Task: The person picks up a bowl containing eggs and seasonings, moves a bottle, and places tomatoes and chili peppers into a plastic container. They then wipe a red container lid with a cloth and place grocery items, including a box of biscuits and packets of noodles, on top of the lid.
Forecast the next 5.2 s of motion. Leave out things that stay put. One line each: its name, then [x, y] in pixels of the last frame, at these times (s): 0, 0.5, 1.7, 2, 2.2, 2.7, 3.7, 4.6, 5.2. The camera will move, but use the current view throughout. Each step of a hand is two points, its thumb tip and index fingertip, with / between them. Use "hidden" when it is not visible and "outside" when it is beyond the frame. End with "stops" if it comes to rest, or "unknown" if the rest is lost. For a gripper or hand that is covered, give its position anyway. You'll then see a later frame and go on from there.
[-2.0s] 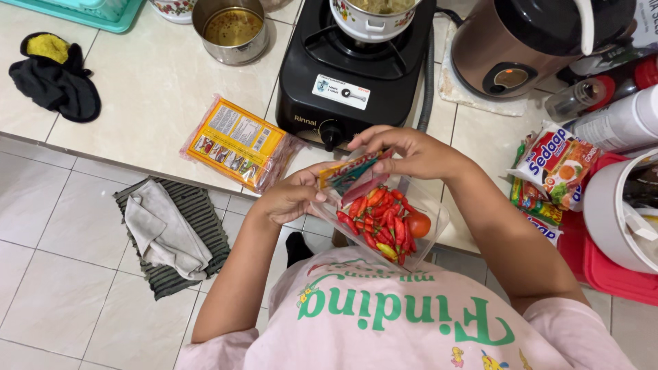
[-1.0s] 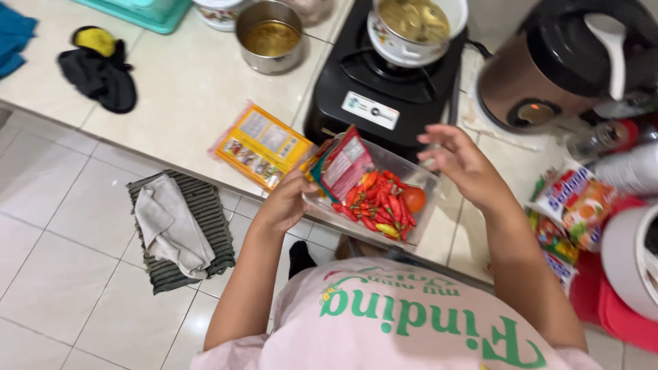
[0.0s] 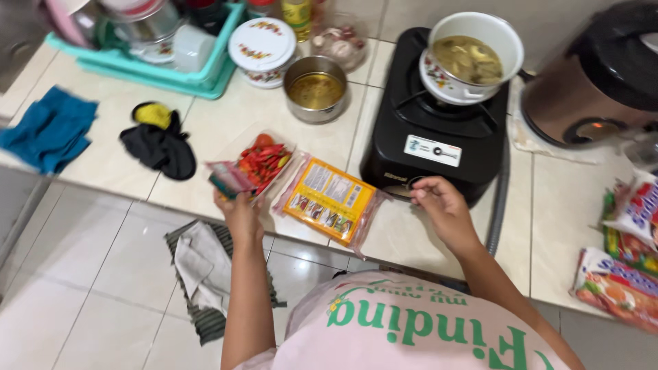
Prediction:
clear plastic container of chilies and tomato: [257, 166] [264, 155] stops
red and green seasoning sachets: [228, 180] [241, 176] stops
white bowl of eggs and seasonings: outside outside outside outside outside outside [558, 253] [538, 230] [534, 201]
left hand: [246, 193]/[217, 184] [273, 202]/[211, 195] [594, 286]/[613, 254] [641, 306]/[653, 273] [654, 313]/[657, 284] outside [521, 270]/[499, 233] [482, 246]/[480, 215] [478, 248]/[472, 216]
right hand: [421, 191]/[416, 187] [402, 199]/[398, 195] outside outside outside outside outside/[626, 287] [579, 276]/[589, 259] [600, 268]/[596, 246]

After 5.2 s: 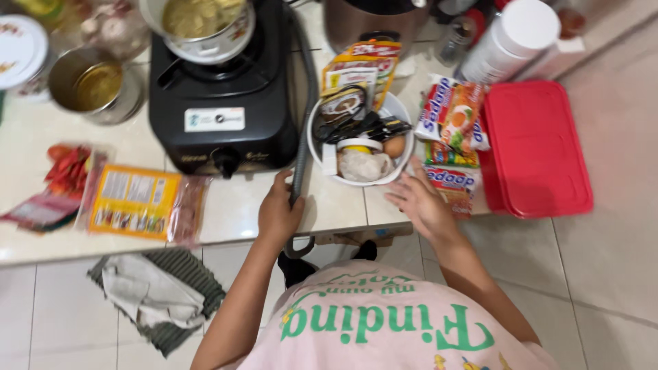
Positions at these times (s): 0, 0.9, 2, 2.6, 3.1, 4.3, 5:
black and yellow cloth: hidden outside outside outside outside [303, 328] [486, 277]
left hand: [301, 200]/[287, 172] [58, 278]/[2, 259] outside outside outside [156, 326]/[164, 305] [357, 237]/[366, 217]
right hand: [406, 179]/[410, 157] [121, 244]/[112, 202] outside outside outside [266, 356]/[286, 345] [486, 289]/[520, 283]

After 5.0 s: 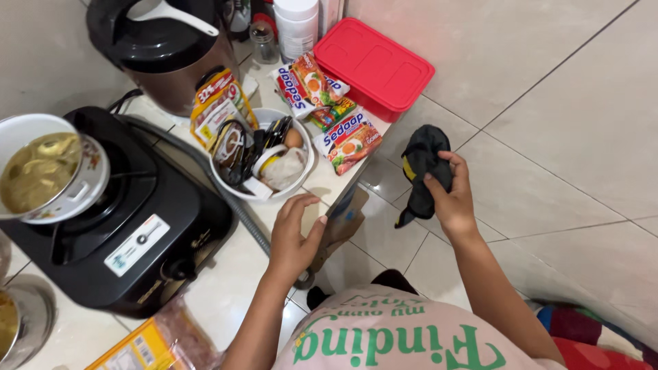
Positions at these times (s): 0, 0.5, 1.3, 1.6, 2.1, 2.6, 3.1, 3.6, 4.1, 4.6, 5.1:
black and yellow cloth: [425, 172] [459, 66] [454, 48] [436, 61] [410, 71] [387, 62] [385, 60] [418, 74] [390, 65] [397, 62] [432, 88]
red lidded container: [372, 66] [372, 66] [384, 81] [404, 94] [405, 91] [401, 96] [401, 93] [398, 94] [400, 98] [399, 96] [399, 92]
left hand: [322, 221]/[315, 202] [371, 136]/[362, 124] [416, 120]/[394, 97] [427, 126]/[397, 104] [406, 108]/[374, 98] [404, 110]/[372, 100] [402, 104]/[379, 96] [399, 107]/[370, 101] [400, 111]/[369, 101] [398, 109]/[370, 101] [402, 111]/[376, 100]
right hand: [427, 176]/[440, 154] [457, 80]/[464, 57] [452, 66]/[452, 43] [430, 74]/[429, 47] [405, 92]/[398, 67] [386, 83]/[374, 63] [383, 73]/[371, 55] [414, 88]/[400, 54] [376, 69]/[369, 53] [387, 57]/[379, 37] [423, 101]/[422, 79]

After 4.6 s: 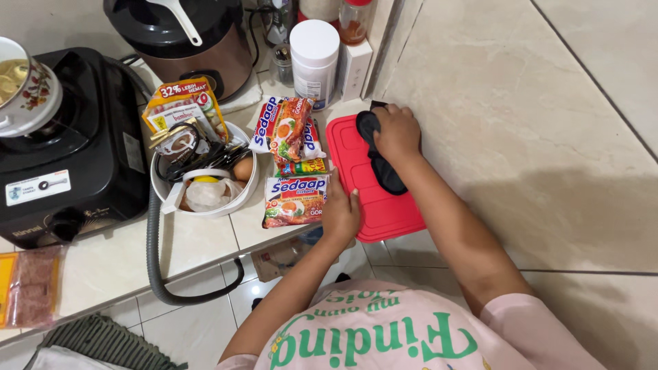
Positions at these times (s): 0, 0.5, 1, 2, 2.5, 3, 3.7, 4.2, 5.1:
black and yellow cloth: [377, 146] [378, 197] [351, 150] [399, 206] [391, 212] [446, 186] [409, 230] [446, 125] [433, 186]
red lidded container: [377, 175] [377, 171] [376, 175] [371, 167] [379, 163] [342, 144] [339, 146] [354, 184] [352, 144]
left hand: [355, 191]/[333, 169] [359, 195]/[337, 171] [355, 193]/[334, 169] [354, 186]/[333, 170] [364, 190]/[353, 182] [299, 182]/[299, 164] [289, 159]/[299, 153] [308, 176]/[316, 164] [303, 160]/[302, 161]
right hand: [375, 133]/[375, 110] [372, 202]/[381, 179] [351, 150]/[345, 130] [404, 212]/[406, 190] [400, 214]/[401, 194] [450, 176]/[462, 156] [407, 233]/[413, 212] [448, 117]/[462, 95] [446, 181]/[446, 160]

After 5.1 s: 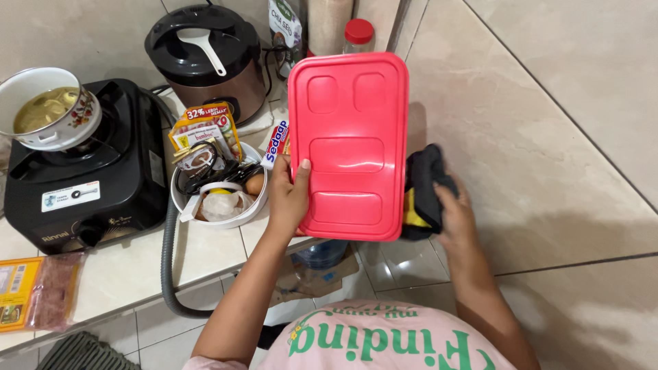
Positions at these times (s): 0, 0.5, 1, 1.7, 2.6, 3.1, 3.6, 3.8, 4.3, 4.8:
black and yellow cloth: [426, 191] [408, 162] [427, 168] [357, 168] [413, 155] [444, 189] [434, 210] [420, 214] [403, 207] [340, 211]
red lidded container: [347, 147] [374, 168] [351, 176] [344, 173] [349, 130] [354, 185] [372, 179] [369, 168] [378, 152] [380, 160]
left hand: [304, 160]/[303, 163] [353, 204]/[335, 201] [341, 216]/[332, 205] [339, 206]/[344, 193] [302, 157]/[289, 162] [320, 195]/[317, 197] [354, 191]/[346, 194] [351, 178]/[343, 183] [359, 171]/[351, 168] [288, 227]/[281, 215]
right hand: [437, 186]/[436, 167] [403, 171]/[418, 153] [433, 162]/[446, 143] [363, 174]/[354, 145] [401, 152]/[411, 132] [448, 182]/[457, 165] [437, 201]/[442, 185] [425, 204]/[430, 187] [403, 195]/[406, 177] [340, 202]/[339, 185]

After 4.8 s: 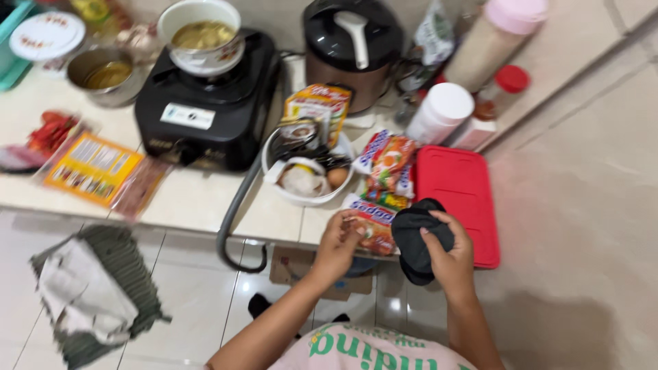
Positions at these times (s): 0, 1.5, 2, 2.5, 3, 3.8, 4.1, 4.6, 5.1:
black and yellow cloth: [421, 238] [72, 175] [87, 152] [119, 193] [112, 223] [12, 211] [30, 143] [109, 168] [11, 175]
yellow biscuit package: [101, 172] [107, 164] [117, 185] [133, 192] [129, 210] [2, 224] [14, 213] [59, 184] [2, 216]
left hand: [361, 229]/[358, 215] [99, 192]/[90, 175] [103, 186]/[72, 179] [113, 208]/[114, 216] [122, 232]/[131, 229] outside/[9, 229] outside/[25, 222] outside outside/[48, 199]
right hand: [425, 230]/[430, 215] [75, 187]/[55, 163] [93, 159]/[75, 139] [129, 201]/[106, 185] [120, 235]/[100, 217] [28, 213]/[8, 188] [27, 164]/[24, 138] [83, 160]/[74, 165] [30, 197]/outside

